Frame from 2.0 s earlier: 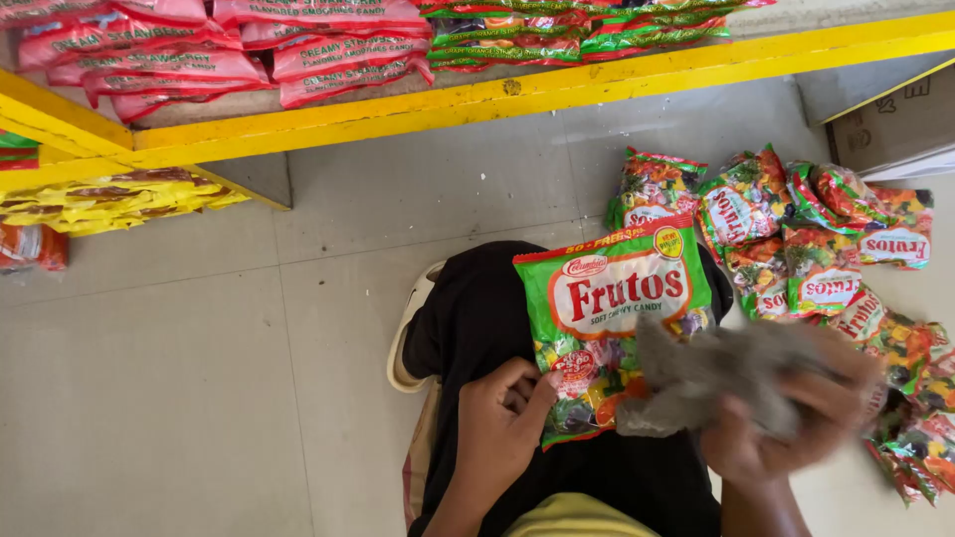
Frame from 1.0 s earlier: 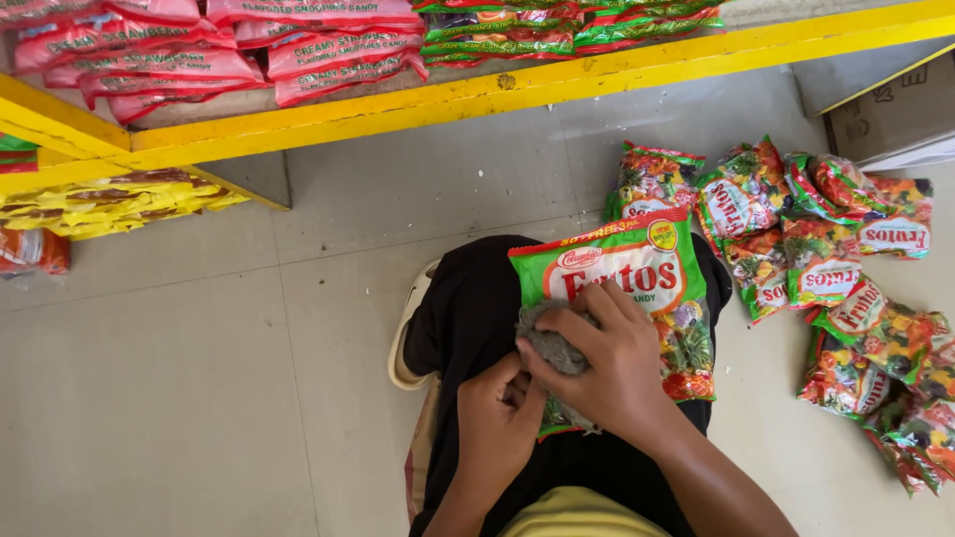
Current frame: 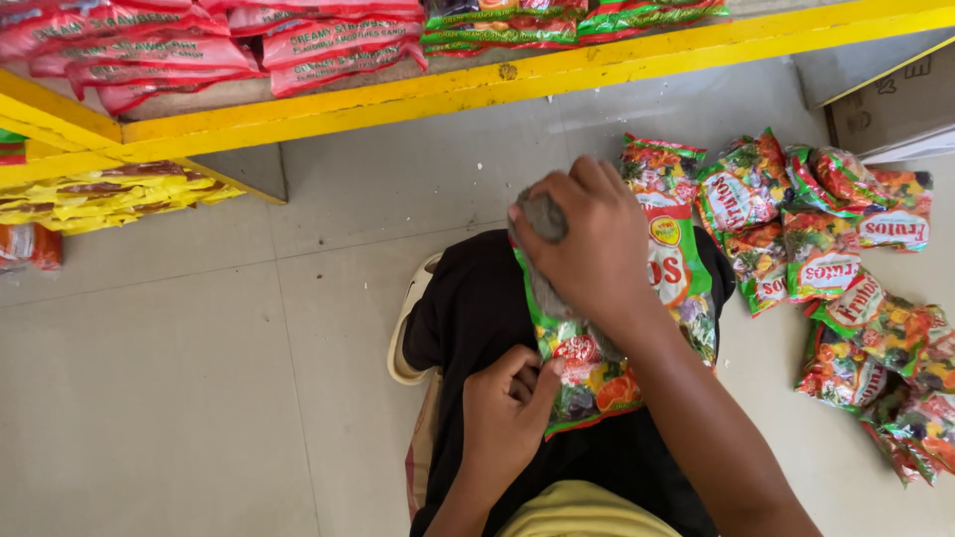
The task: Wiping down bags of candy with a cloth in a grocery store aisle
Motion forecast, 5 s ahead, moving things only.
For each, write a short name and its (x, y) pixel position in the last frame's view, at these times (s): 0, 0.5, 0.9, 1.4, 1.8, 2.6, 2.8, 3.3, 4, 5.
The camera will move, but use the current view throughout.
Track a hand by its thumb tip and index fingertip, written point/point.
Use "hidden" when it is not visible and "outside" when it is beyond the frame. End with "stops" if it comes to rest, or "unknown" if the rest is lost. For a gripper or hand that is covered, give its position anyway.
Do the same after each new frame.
grey cloth: (546, 239) (569, 335) (657, 380) (792, 363) (808, 374) (617, 378) (632, 382) (644, 383) stops
right hand: (516, 212)/(540, 202) (552, 335)/(565, 313) (640, 364)/(656, 348) (793, 334)/(818, 327) (811, 355)/(839, 346) (595, 373)/(601, 349) (614, 372)/(622, 345) (625, 374)/(639, 345) stops

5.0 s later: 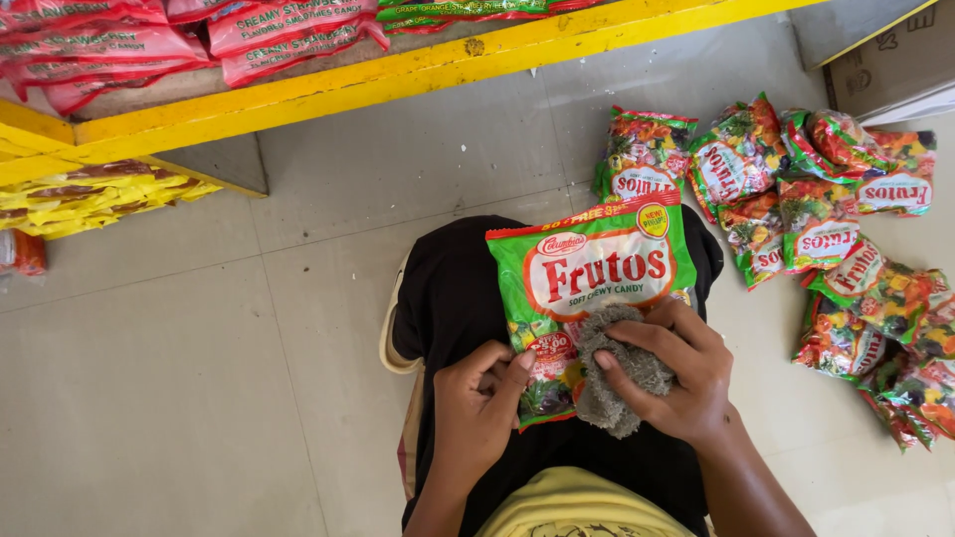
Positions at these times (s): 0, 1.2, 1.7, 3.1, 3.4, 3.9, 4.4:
green Frutos candy bag: (597, 307) (592, 309) (597, 308) (570, 283) (563, 244) (556, 257) (553, 255)
grey cloth: (619, 368) (890, 314) (847, 322) (791, 281) (617, 376) (720, 266) (800, 312)
left hand: (532, 362)/(525, 379) (525, 364)/(520, 380) (528, 363)/(524, 380) (521, 357)/(532, 365) (568, 361)/(567, 336) (561, 357)/(564, 347) (539, 381)/(522, 361)
right hand: (601, 361)/(612, 329) (940, 294)/(931, 275) (947, 312)/(913, 287) (851, 256)/(857, 230) (644, 405)/(636, 401) (732, 249)/(735, 226) (848, 296)/(860, 275)

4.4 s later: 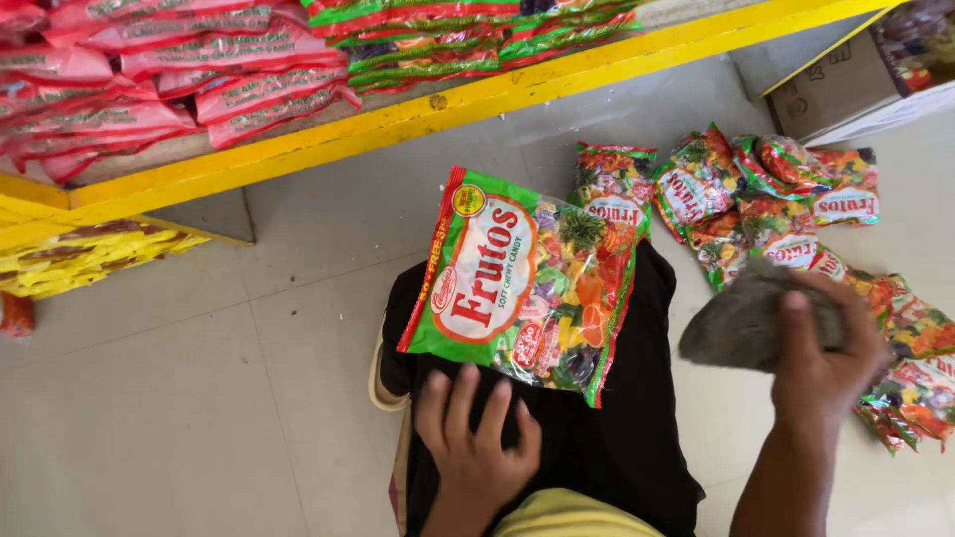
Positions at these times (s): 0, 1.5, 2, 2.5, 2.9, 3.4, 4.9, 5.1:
green Frutos candy bag: (525, 283) (500, 306) (492, 309) (499, 308) (494, 315) (500, 319) (504, 337) (506, 338)
grey cloth: (754, 321) (684, 286) (557, 292) (488, 332) (599, 220) (826, 278) (768, 206) (622, 316)
left hand: (522, 403)/(502, 383) (521, 413)/(527, 393) (513, 416)/(516, 386) (522, 422)/(510, 403) (522, 421)/(514, 391) (526, 420)/(515, 392) (507, 450)/(509, 419) (513, 448)/(513, 419)
right hand: (792, 303)/(799, 284) (675, 304)/(682, 279) (553, 302)/(536, 286) (509, 451)/(481, 390) (628, 268)/(612, 235) (843, 292)/(817, 210) (888, 238)/(798, 156) (659, 313)/(637, 289)

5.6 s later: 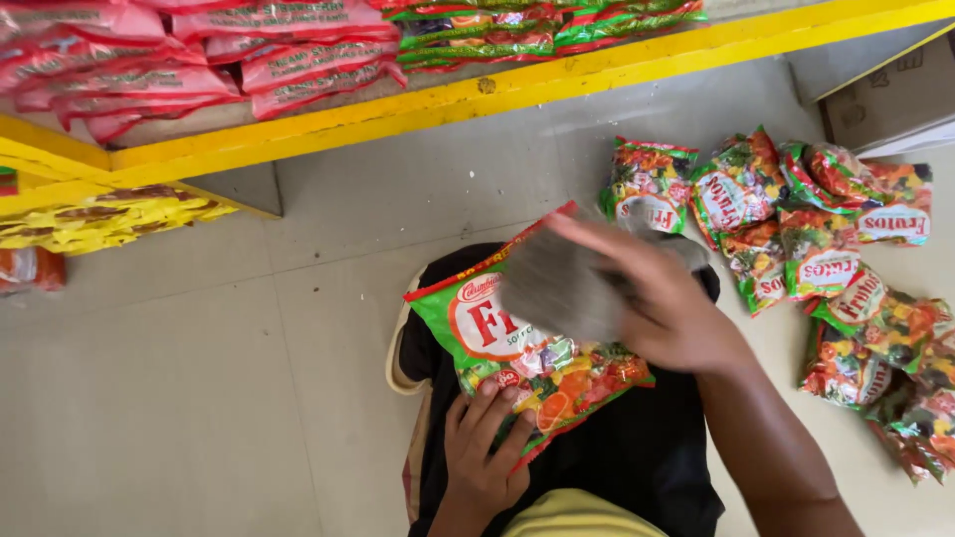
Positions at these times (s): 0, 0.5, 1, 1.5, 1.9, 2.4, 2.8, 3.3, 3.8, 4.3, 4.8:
green Frutos candy bag: (531, 331) (534, 338) (533, 334) (524, 353) (546, 374) (541, 373) (526, 326) (563, 295) (630, 314) (633, 325) (632, 308)
grey cloth: (575, 279) (583, 266) (603, 212) (494, 318) (524, 305) (512, 276) (554, 221) (631, 182) (642, 234) (632, 292) (800, 222)
left hand: (534, 440)/(533, 409) (526, 437)/(529, 406) (521, 432)/(525, 406) (520, 445)/(526, 415) (527, 471)/(528, 440) (466, 437)/(454, 397) (508, 362)/(467, 315) (544, 317)/(516, 261) (598, 302)/(573, 257) (569, 337)/(558, 298) (573, 340)/(557, 303)
right hand: (593, 306)/(561, 228) (532, 215)/(539, 207) (610, 147)/(621, 168) (444, 295)/(453, 261) (493, 261)/(510, 249) (501, 225)/(518, 210) (593, 166)/(596, 170) (689, 123)/(685, 120) (597, 251)/(603, 203) (573, 324)/(579, 283) (776, 201)/(792, 182)

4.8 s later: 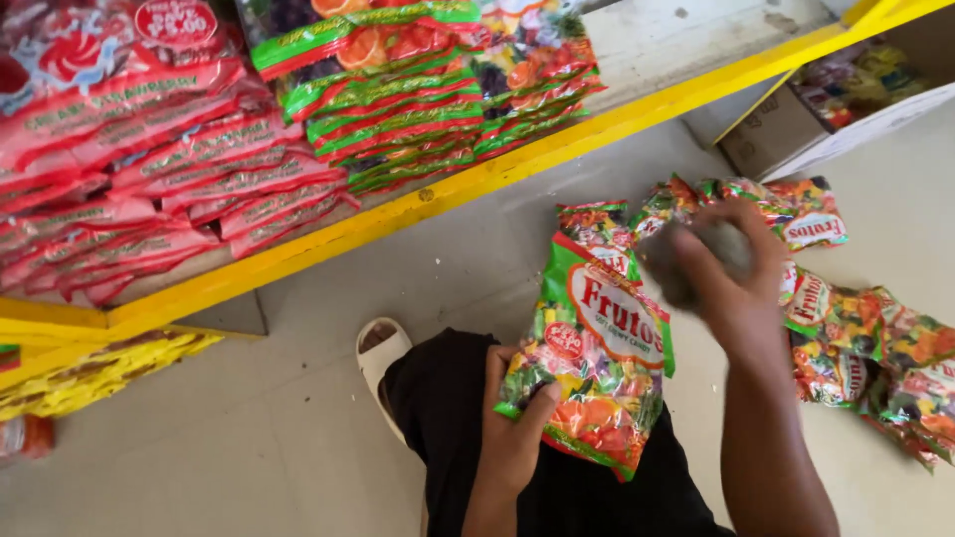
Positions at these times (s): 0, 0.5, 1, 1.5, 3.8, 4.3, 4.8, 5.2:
green Frutos candy bag: (592, 355) (587, 358) (593, 367) (579, 375) (579, 365) stops
grey cloth: (694, 261) (604, 246) (577, 333) (647, 324) (605, 370) stops
left hand: (551, 394)/(531, 364) (554, 404)/(534, 335) (559, 418)/(543, 355) (550, 415)/(532, 339) (545, 414)/(521, 339) (541, 410)/(519, 334) stops
right hand: (671, 250)/(680, 233) (602, 270)/(592, 262) (545, 362)/(529, 330) (667, 367)/(648, 336) unknown

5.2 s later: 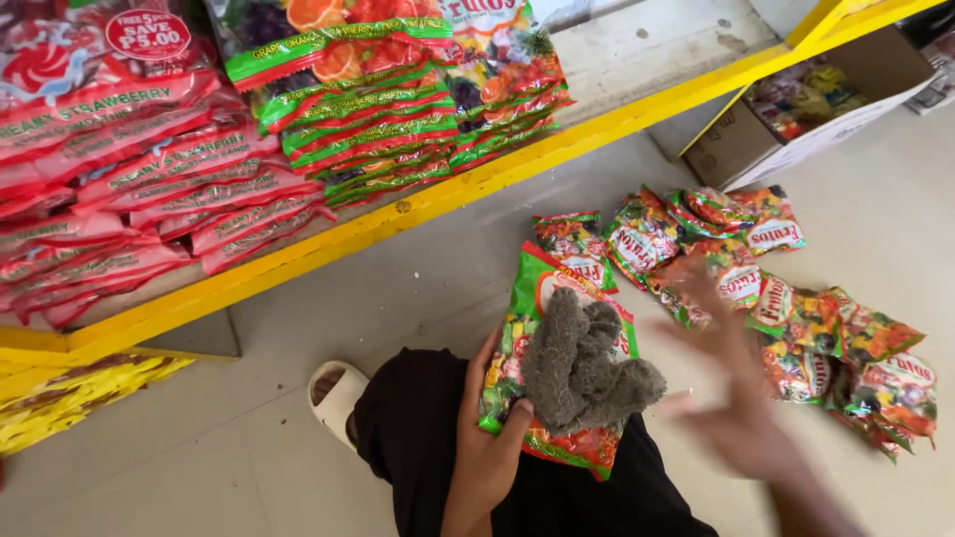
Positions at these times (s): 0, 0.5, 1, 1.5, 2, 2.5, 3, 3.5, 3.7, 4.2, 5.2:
grey cloth: (585, 365) (572, 360) (735, 324) (542, 343) (563, 346) (647, 337) (613, 359) (590, 398) (589, 372) (596, 268) (559, 280)
right hand: (642, 409)/(634, 329) (580, 390)/(569, 324) (773, 307)/(776, 293) (524, 380)/(531, 340) (548, 356)/(555, 350) (734, 321)/(690, 319) (600, 394)/(603, 327) (565, 396)/(576, 388) (557, 367)/(572, 367) (571, 258)/(579, 268) (530, 278)/(546, 281)

